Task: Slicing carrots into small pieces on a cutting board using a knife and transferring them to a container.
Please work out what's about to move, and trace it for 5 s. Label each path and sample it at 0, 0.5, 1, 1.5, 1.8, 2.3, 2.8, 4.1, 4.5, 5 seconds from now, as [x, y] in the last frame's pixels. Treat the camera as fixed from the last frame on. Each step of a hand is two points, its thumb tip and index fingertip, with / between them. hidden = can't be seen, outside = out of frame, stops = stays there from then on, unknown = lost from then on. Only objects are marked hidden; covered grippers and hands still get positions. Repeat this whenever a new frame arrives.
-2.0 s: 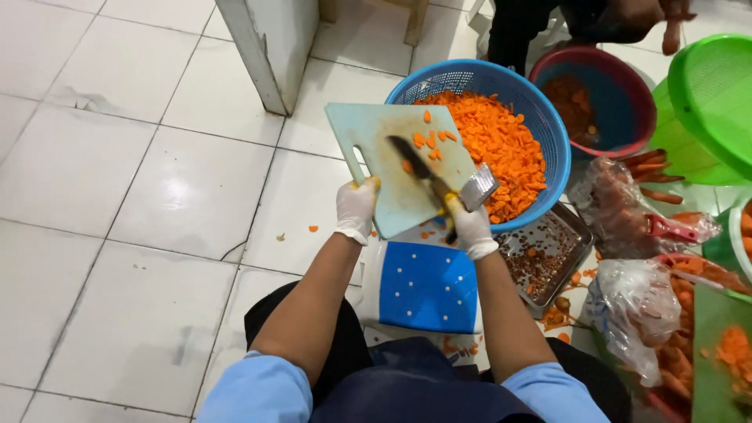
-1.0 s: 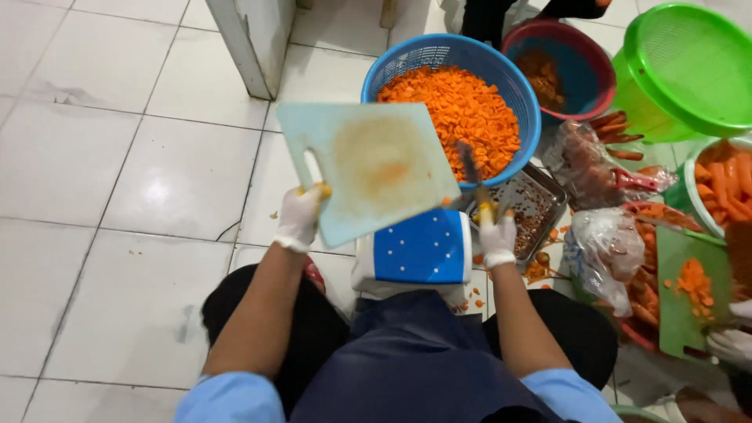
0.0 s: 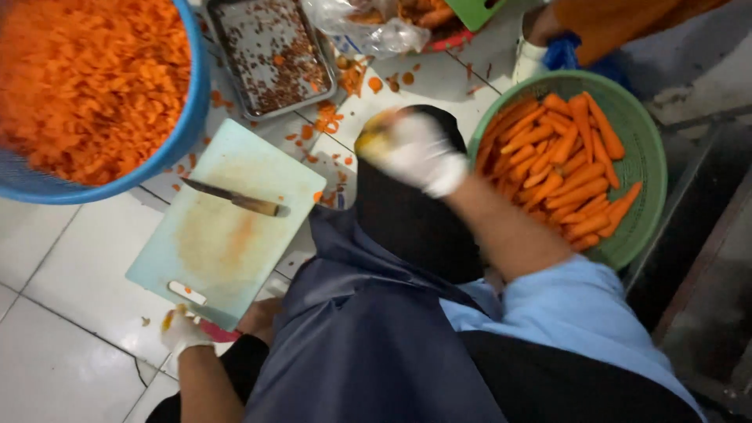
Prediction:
metal crinkle cutter: [508, 126] [605, 145] [549, 151] [508, 160] [509, 163] [511, 118] [514, 45] [261, 200] [262, 204] [244, 168]
large peeled carrot: hidden hidden hidden hidden hidden hidden [519, 17] [254, 245] [247, 249] [246, 242]
left hand: [176, 307]/[170, 306] [161, 309]/[148, 310] [177, 265]/[164, 259] [200, 245]/[184, 235] [190, 254]/[176, 244] [187, 258]/[175, 248] [189, 242]/[189, 231] [245, 238]/[249, 240] [239, 239]/[241, 240] [237, 239]/[241, 241]
right hand: [375, 146]/[371, 138] [573, 140]/[595, 137] [540, 155]/[537, 160] [478, 155]/[505, 158] [467, 135]/[484, 137] [497, 123]/[499, 128] [491, 89]/[490, 66] [276, 207]/[279, 193] [273, 213]/[278, 197] [261, 187]/[258, 166]

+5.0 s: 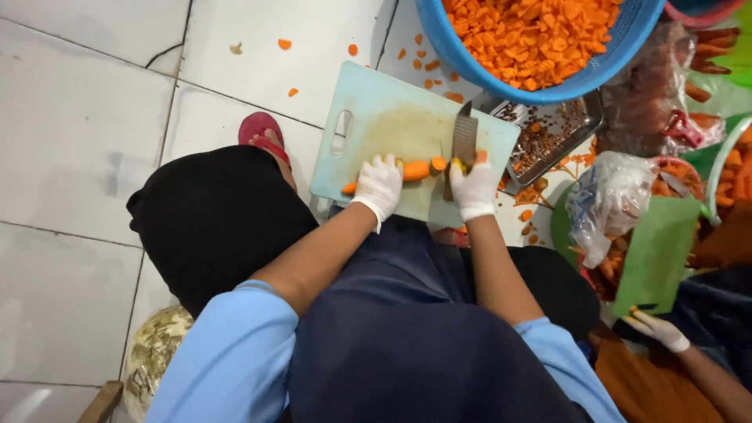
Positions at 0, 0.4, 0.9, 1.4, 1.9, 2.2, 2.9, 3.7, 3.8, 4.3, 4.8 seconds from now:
metal crinkle cutter: [464, 141] [457, 144] [477, 160] [466, 165] [457, 171] [452, 172] [465, 169] [441, 176] [444, 170] [446, 171] [445, 178]
large peeled carrot: [397, 175] [405, 171] [405, 171] [408, 173] [411, 179] stops
left hand: [396, 164]/[395, 169] [390, 162]/[388, 162] [392, 166]/[391, 168] [396, 168]/[395, 169] [401, 178]/[402, 175] [400, 181]/[404, 179] [409, 189]/[403, 181] [401, 182]/[405, 181] stops
right hand: [451, 165]/[471, 154] [447, 171]/[465, 158] [483, 190]/[495, 168] [635, 163]/[647, 157] [457, 192]/[467, 189] [453, 194]/[465, 190] [461, 189]/[474, 186] [443, 192]/[456, 185] [446, 191]/[460, 185] [443, 197]/[457, 190] [446, 201]/[459, 194]

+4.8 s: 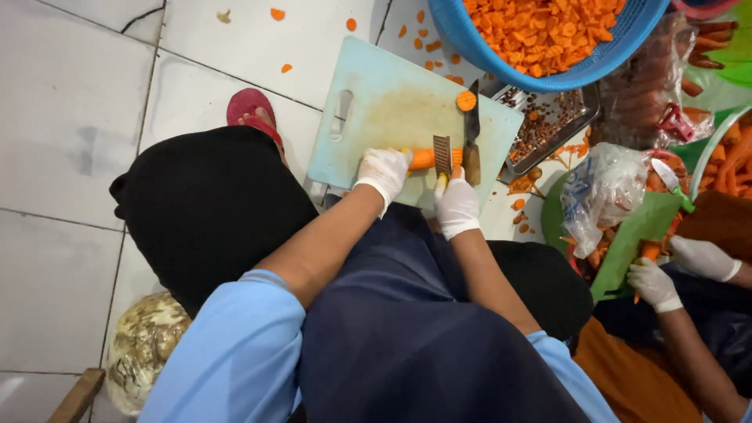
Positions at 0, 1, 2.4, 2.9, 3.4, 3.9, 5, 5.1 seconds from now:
wooden-handled knife: [472, 133] [472, 133] [531, 226] [513, 215] [498, 207] [530, 221] [535, 242] [530, 238]
metal crinkle cutter: [443, 156] [443, 154] [459, 187] stops
large peeled carrot: [405, 161] [404, 162] [500, 190] [485, 191] [478, 199] [498, 199] [488, 175] [488, 174]
left hand: [398, 163]/[400, 162] [396, 160]/[404, 160] [519, 201]/[507, 183] [496, 208]/[491, 188] [479, 205]/[481, 188] [489, 206]/[493, 183] [478, 182]/[478, 159] [476, 181]/[476, 160]
right hand: [444, 180]/[456, 174] [441, 176]/[456, 168] [518, 248]/[526, 237] [495, 241]/[505, 234] [482, 236]/[492, 229] [494, 235]/[505, 224] [518, 252]/[525, 250] [505, 251]/[513, 250]

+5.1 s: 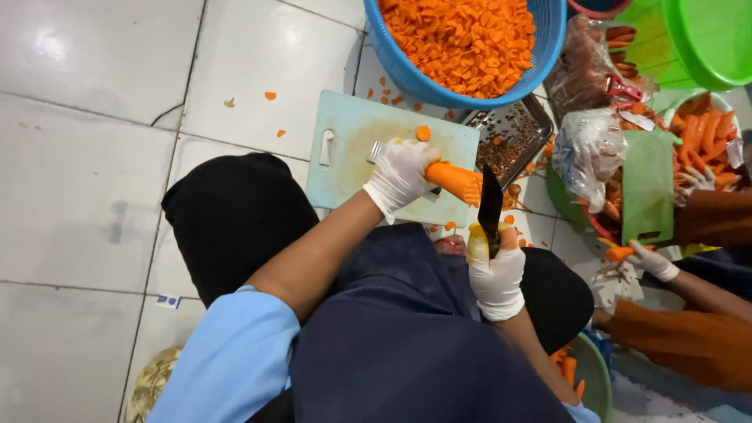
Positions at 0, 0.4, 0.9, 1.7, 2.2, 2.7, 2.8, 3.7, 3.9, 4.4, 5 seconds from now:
wooden-handled knife: [490, 213] [480, 211] [474, 213] [466, 234] [468, 225] [438, 203] [431, 196] [450, 163] stops
metal crinkle cutter: [377, 153] [377, 153] [377, 153] [377, 153] [377, 153] [377, 153] [377, 153] [416, 146] [430, 145] [454, 154] [409, 145]
large peeled carrot: [445, 176] [443, 178] [454, 198] [447, 204] [457, 215] [434, 192] [411, 193] [372, 177] [371, 180] [377, 183] [377, 185]
left hand: [439, 185]/[431, 166] [437, 185]/[432, 167] [451, 199]/[444, 185] [449, 167]/[431, 167] [446, 195]/[438, 191] [417, 202]/[414, 196] [389, 185]/[389, 186] [350, 187]/[341, 185] [349, 183]/[341, 184] [373, 189]/[367, 179] [379, 175]/[375, 181]
right hand: [473, 230]/[482, 230] [467, 232]/[477, 230] [458, 231]/[470, 233] [456, 242]/[461, 240] [451, 233]/[455, 232] [431, 222]/[441, 219] [434, 216]/[439, 213] [411, 169]/[415, 171] [416, 167]/[418, 166] [431, 178]/[434, 176] [420, 183]/[430, 181]

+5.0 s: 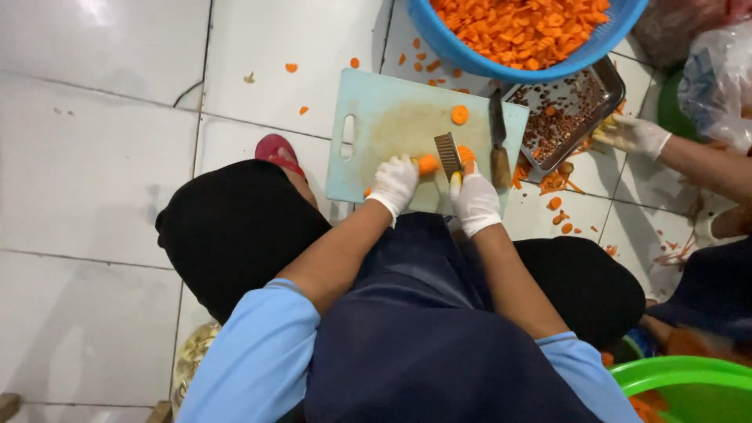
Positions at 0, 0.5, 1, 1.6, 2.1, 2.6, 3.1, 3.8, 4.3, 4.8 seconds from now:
metal crinkle cutter: [448, 155] [428, 160] [439, 156] [425, 162] [425, 158] [427, 164] [426, 157] [428, 154] [425, 161] [426, 164]
right hand: [456, 175]/[467, 171] [438, 189]/[450, 176] [444, 180]/[455, 178] [432, 183]/[443, 178] [432, 180]/[445, 176] [432, 187]/[444, 179] [435, 180]/[447, 174] [434, 179]/[447, 176] [431, 184]/[445, 177] [432, 187]/[446, 180]

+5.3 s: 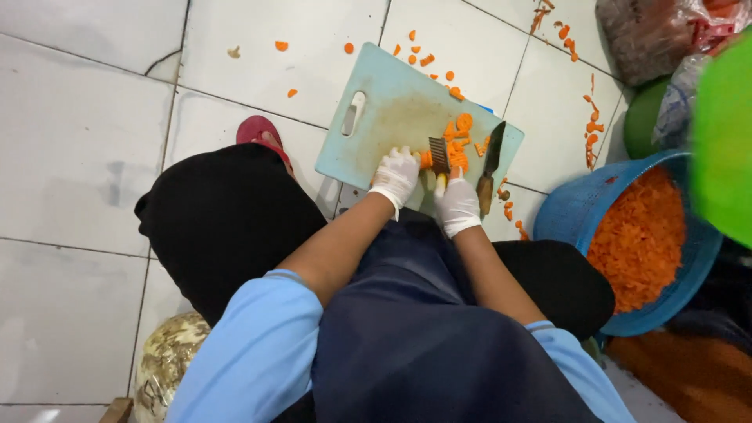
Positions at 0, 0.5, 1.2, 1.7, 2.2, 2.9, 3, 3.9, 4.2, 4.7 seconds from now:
left hand: [412, 159]/[411, 162] [420, 153]/[415, 156] [419, 151]/[417, 156] [420, 156]/[417, 161] [426, 152]/[416, 154] [425, 163]/[423, 158] stops

